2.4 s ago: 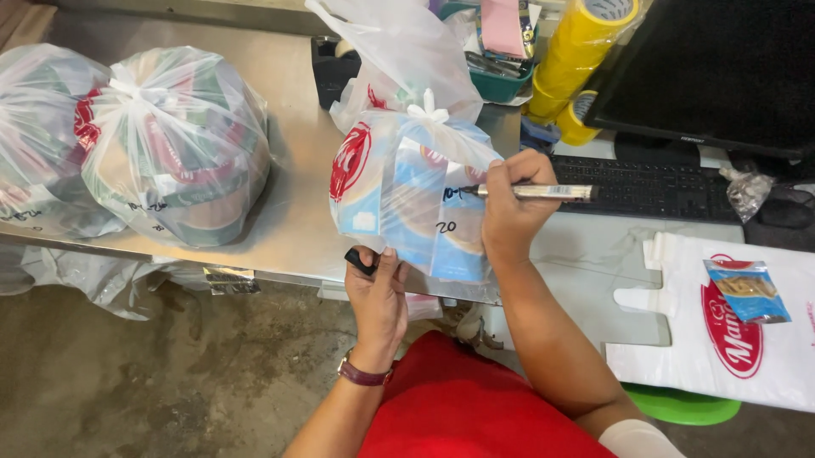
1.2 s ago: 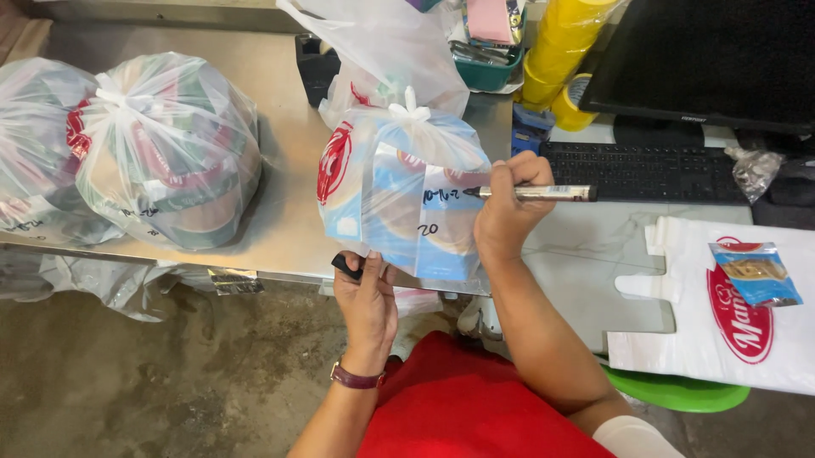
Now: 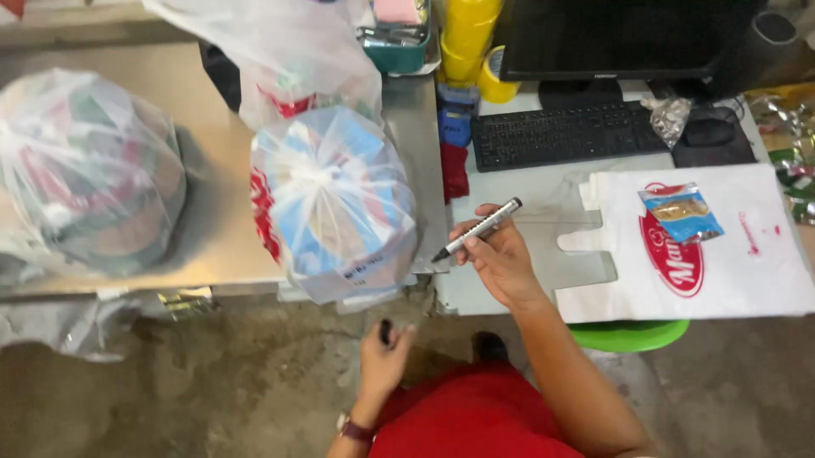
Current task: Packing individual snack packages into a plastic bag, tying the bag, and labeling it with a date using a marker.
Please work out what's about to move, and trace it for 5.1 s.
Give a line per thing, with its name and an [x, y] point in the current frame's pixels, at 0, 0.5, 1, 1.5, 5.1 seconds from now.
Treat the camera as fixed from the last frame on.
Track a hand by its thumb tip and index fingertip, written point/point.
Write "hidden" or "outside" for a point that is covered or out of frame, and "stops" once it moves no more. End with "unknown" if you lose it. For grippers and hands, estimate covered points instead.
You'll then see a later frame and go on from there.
marker pen: [478, 229] [603, 247] [616, 234] hidden hidden
black marker cap: [386, 332] [560, 278] [583, 262] hidden hidden
left hand: [401, 322]/[386, 336] [571, 269]/[561, 286] [590, 259]/[584, 256] [532, 356]/[509, 326] outside
right hand: [471, 242]/[477, 213] [596, 265]/[600, 241] [598, 257]/[603, 236] [579, 184]/[593, 167] unknown

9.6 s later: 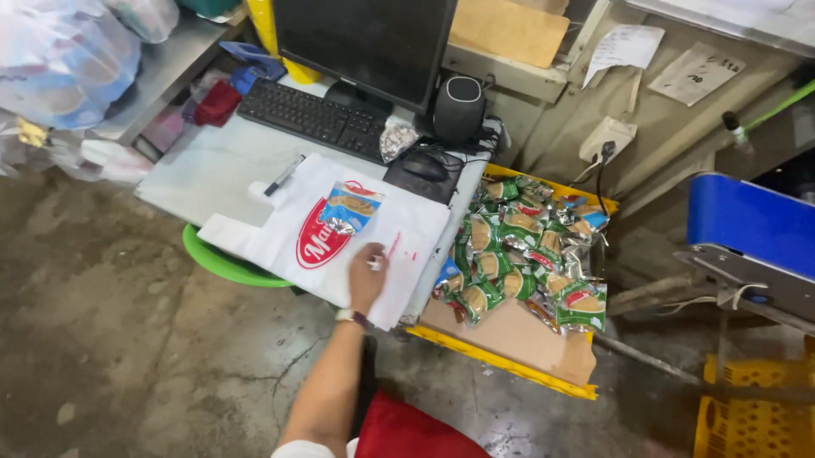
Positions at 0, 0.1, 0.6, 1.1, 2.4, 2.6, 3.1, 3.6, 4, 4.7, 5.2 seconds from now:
white plastic bag with red logo: [334, 239] [334, 239] [339, 229] [339, 170] [394, 167] [389, 174] [381, 196] [379, 222] [352, 216] [359, 203] [353, 216]
left hand: [389, 256]/[388, 252] [376, 252]/[370, 239] [373, 248]/[374, 247] [341, 162]/[348, 117] [309, 226]/[301, 205] [372, 210]/[380, 171] [352, 175]/[360, 133] [376, 219]/[371, 214] [372, 220]/[365, 221] [352, 206]/[349, 191] [276, 198]/[272, 183]

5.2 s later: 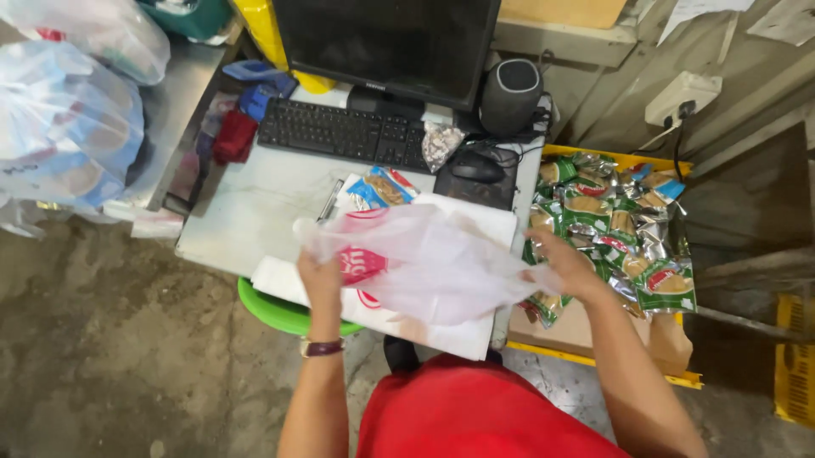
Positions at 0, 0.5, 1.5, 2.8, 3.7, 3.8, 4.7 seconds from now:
white plastic bag with red logo: [427, 265] [463, 274] [442, 210] [462, 275] [437, 296] [445, 296] [527, 274]
green and silver snack packet: hidden hidden hidden [619, 258] [506, 268] [499, 273] hidden
green and silver snack packet: [666, 285] [666, 285] [666, 285] [666, 285] [666, 285] [666, 285] [680, 304]
left hand: [336, 255]/[327, 238] [367, 278]/[375, 253] [354, 250]/[335, 246] [418, 321]/[391, 255] [397, 344]/[385, 250] [398, 340]/[391, 254] [550, 396]/[554, 385]
right hand: [522, 276]/[526, 237] [534, 233]/[533, 203] [584, 218]/[572, 188] [644, 274]/[649, 270] [494, 308]/[498, 306] [491, 313]/[495, 309] [669, 318]/[675, 325]

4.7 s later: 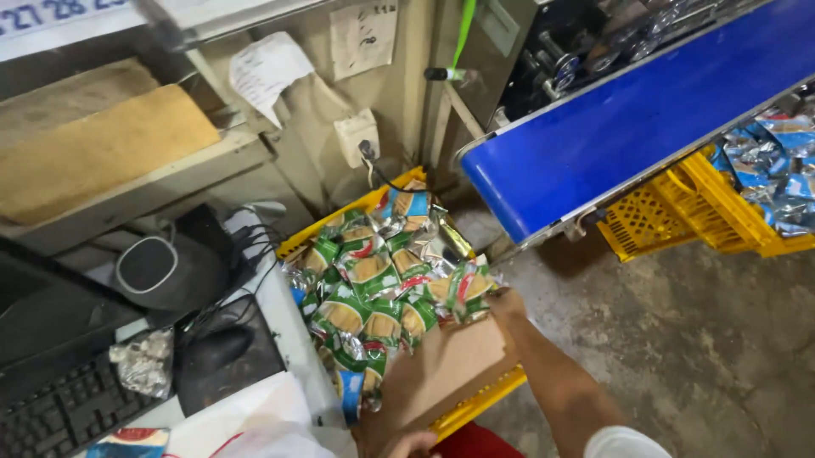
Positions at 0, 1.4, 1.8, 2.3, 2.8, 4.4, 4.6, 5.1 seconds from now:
white plastic bag with red logo: [267, 435] [267, 435] [267, 435] [242, 456] outside stops
green and silver snack packet: [469, 290] hidden outside outside hidden hidden hidden hidden
green and silver snack packet: hidden [453, 287] [441, 298] [288, 422] [270, 453] hidden hidden hidden
green and silver snack packet: hidden hidden hidden [411, 312] [411, 312] outside outside outside
green and silver snack packet: hidden hidden hidden hidden hidden [427, 296] [434, 277] [280, 434]
right hand: [483, 290]/[493, 289] [462, 276]/[458, 270] [464, 283]/[467, 283] [289, 401]/[297, 394] [260, 423]/[265, 405] [450, 287]/[450, 287] [459, 272]/[458, 264] [303, 433]/[306, 422]

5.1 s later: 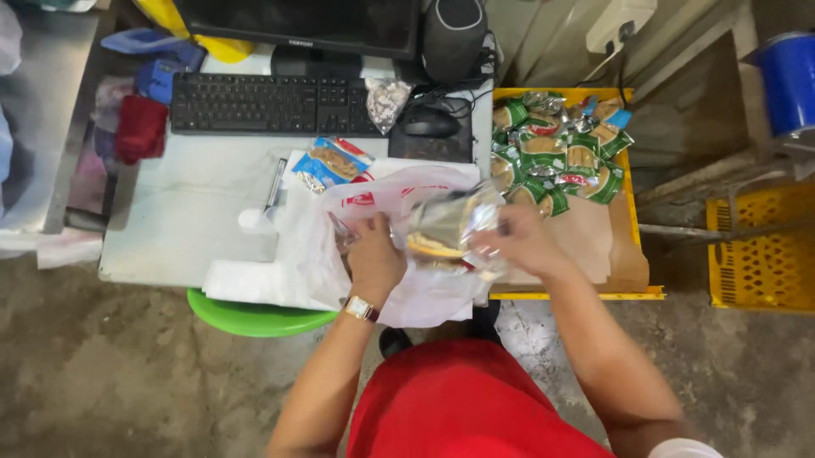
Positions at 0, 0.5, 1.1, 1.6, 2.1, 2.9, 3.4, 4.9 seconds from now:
green and silver snack packet: [452, 232] [402, 228] hidden hidden hidden hidden hidden hidden
green and silver snack packet: hidden hidden [525, 143] [515, 152] [489, 174] [389, 208] [373, 219] [390, 210]
green and silver snack packet: hidden hidden [565, 152] [565, 152] [581, 140] [460, 197] [434, 201] hidden
left hand: [394, 249]/[383, 219] [377, 242]/[351, 203] [501, 244]/[479, 212] unknown
right hand: [475, 240]/[475, 235] [419, 223]/[420, 218] [535, 164]/[534, 163] [583, 164]/[590, 163] [578, 142]/[585, 134] [462, 190]/[463, 179] [442, 190]/[440, 179] [510, 200]/[513, 193]

